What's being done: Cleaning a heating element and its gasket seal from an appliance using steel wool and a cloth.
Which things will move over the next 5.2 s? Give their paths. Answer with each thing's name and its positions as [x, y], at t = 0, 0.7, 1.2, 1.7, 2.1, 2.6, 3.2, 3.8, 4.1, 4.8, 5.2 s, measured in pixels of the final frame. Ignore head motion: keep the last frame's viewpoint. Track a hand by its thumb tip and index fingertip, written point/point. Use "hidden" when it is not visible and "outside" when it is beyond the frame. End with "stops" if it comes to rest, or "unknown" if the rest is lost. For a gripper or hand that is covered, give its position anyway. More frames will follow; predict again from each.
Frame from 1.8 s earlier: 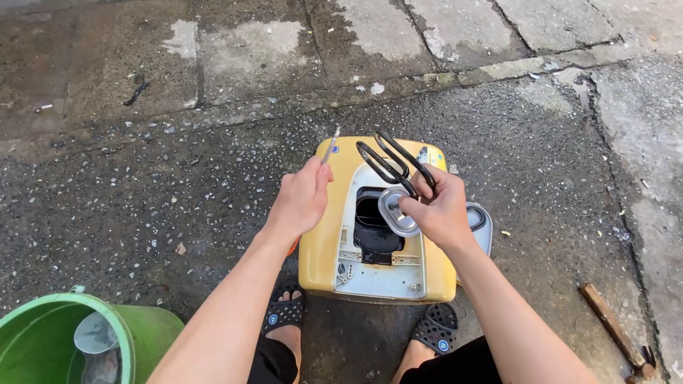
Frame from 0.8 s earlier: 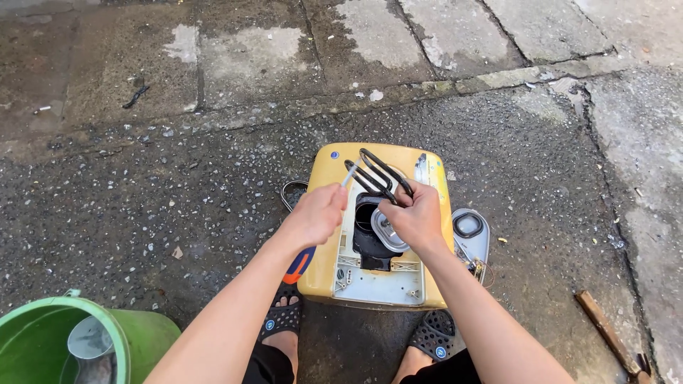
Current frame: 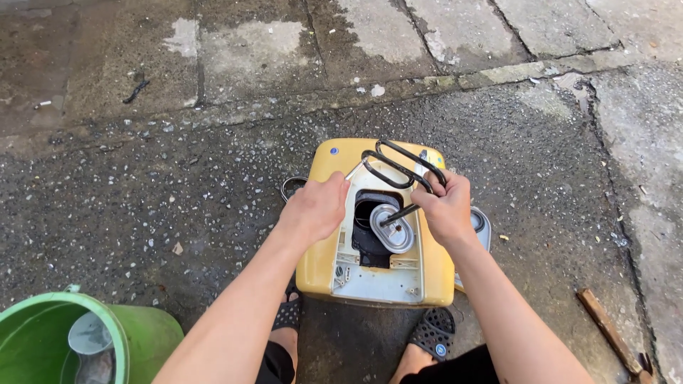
black looped heating element with metal flange: [401, 190] [398, 189] [399, 189] [397, 188] [401, 190] [396, 190] [394, 190] [392, 185] [388, 174] [368, 208] [385, 204]
screwdriver with orange and blue handle: [333, 192] [338, 216] [346, 204] [330, 190] [357, 205] [362, 202] [321, 184] [348, 174] [360, 168] [355, 199] [337, 200]
left hand: [345, 184]/[337, 200] [358, 195]/[357, 211] [359, 195]/[357, 213] [343, 180]/[334, 193] [362, 199]/[360, 222] [371, 195]/[369, 214] [332, 178]/[326, 193] [378, 197]/[363, 171] [378, 198]/[372, 162] [359, 199]/[372, 189] [350, 189]/[343, 202]
right hand: [415, 198]/[441, 199] [410, 197]/[434, 198] [411, 200]/[438, 200] [409, 202]/[434, 200] [416, 201]/[442, 199] [409, 205]/[433, 204] [403, 204]/[429, 203] [472, 148]/[407, 144] [452, 160]/[393, 137] [382, 235]/[390, 221] [408, 238]/[417, 228]

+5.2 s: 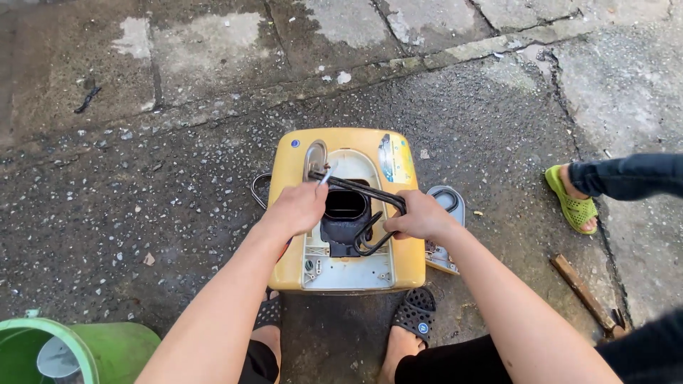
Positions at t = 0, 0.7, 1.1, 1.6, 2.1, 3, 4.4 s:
black looped heating element with metal flange: [361, 196] [364, 202] [364, 201] [365, 202] [364, 200] [341, 198] [345, 195]
screwdriver with orange and blue handle: [312, 197] [342, 215] [326, 210] [313, 206] [309, 198] [273, 222] [310, 214]
left hand: [323, 185]/[319, 198] [343, 221]/[342, 232] [328, 214]/[329, 220] [321, 207]/[319, 214] [313, 204]/[311, 209] [302, 201]/[284, 209] [315, 215]/[326, 197]
right hand: [386, 228]/[395, 217] [394, 231]/[398, 225] [400, 225]/[397, 226] [401, 225]/[398, 226] [396, 223]/[398, 225] stops

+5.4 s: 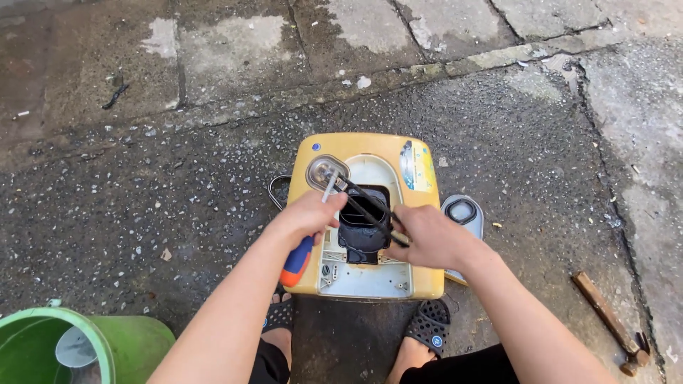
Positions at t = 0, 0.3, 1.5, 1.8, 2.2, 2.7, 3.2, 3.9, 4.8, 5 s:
black looped heating element with metal flange: [361, 201] [356, 221] [377, 179] [379, 179] [380, 180] [368, 184] [351, 197] [339, 192] [361, 194] [358, 193]
screwdriver with orange and blue handle: [313, 229] [334, 225] [368, 223] [350, 201] [344, 206] [357, 210] [353, 210] [352, 208] [347, 203] [375, 226]
left hand: [340, 196]/[335, 209] [368, 223]/[344, 213] [380, 216]/[373, 227] [359, 194]/[351, 208] [362, 201]/[356, 211] [368, 206]/[362, 210] [359, 205]/[357, 210] [356, 203]/[357, 209] [353, 204]/[349, 210] [379, 228]/[381, 233]
right hand: [387, 254]/[405, 238] [357, 294]/[361, 263] [417, 168]/[428, 193] [419, 166]/[430, 191] [416, 175]/[428, 193] [426, 172]/[417, 208] [401, 185]/[417, 214] [374, 249]/[393, 217] [394, 237]/[413, 223] [393, 237]/[413, 222]

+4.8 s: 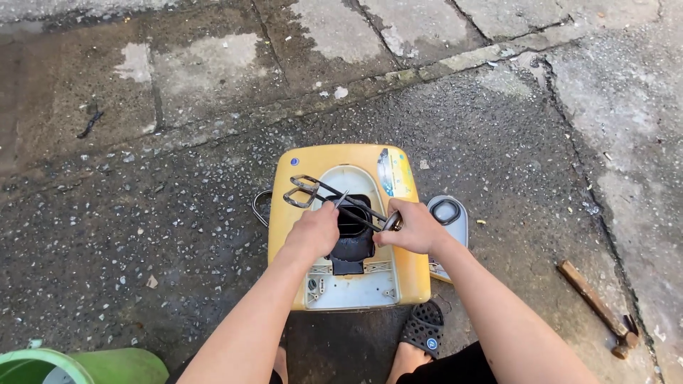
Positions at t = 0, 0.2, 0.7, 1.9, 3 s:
screwdriver with orange and blue handle: [329, 213] [357, 234] [350, 234] [340, 220] [353, 229]
left hand: [334, 213]/[332, 220] [361, 235]/[365, 240] [354, 245]/[351, 242] [348, 230]/[344, 232] [363, 234]/[358, 237]

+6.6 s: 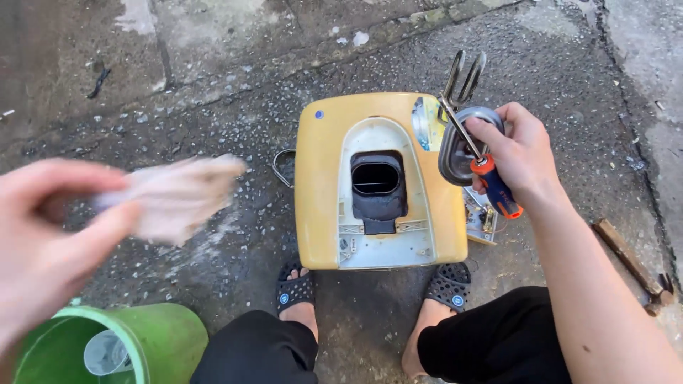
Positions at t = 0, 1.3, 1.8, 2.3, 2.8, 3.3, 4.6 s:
black looped heating element with metal flange: [466, 123] [436, 177] [435, 178] [437, 211] stops
screwdriver with orange and blue handle: [482, 165] hidden hidden [431, 260] stops
pinkish-grey cloth: [176, 197] [336, 178] [336, 178] [328, 179] [340, 151] [291, 155] outside
steel wool pad: hidden [333, 155] [333, 155] [333, 155] [337, 149] [341, 143] [397, 144]
left hand: [119, 222]/[108, 185] [296, 287]/[252, 198] [302, 285]/[259, 197] [308, 278]/[265, 196] [338, 215]/[289, 139] [308, 178]/[315, 146] outside
right hand: [475, 122]/[482, 131] [429, 203]/[441, 198] [423, 214]/[437, 205] [341, 199]/[339, 162] [356, 139]/[363, 132] [350, 197]/[339, 158] [406, 158]/[405, 158]

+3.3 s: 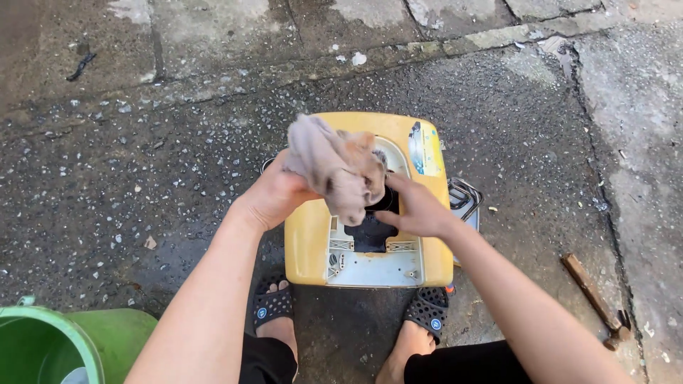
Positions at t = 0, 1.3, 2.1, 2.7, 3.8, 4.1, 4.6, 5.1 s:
black looped heating element with metal flange: [463, 198] [463, 198] [463, 198] [455, 201] [379, 185] [380, 177] [423, 182] [425, 190]
pinkish-grey cloth: [336, 167] outside hidden hidden hidden hidden hidden hidden
steel wool pad: [380, 162] [437, 171] [411, 205] [406, 208] [376, 202] [371, 204] [410, 208] [362, 184]
left hand: [351, 191]/[358, 162] outside [415, 208]/[403, 197] [406, 219]/[397, 204] [379, 214]/[376, 196] [383, 222]/[373, 206] [422, 221]/[417, 203] [374, 202]/[367, 182]
right hand: [382, 214]/[375, 175] [444, 186]/[441, 185] [438, 196]/[438, 192] [451, 232]/[459, 228] [400, 269]/[391, 255] [403, 267]/[394, 251] [473, 159]/[453, 156] [418, 174]/[425, 161]

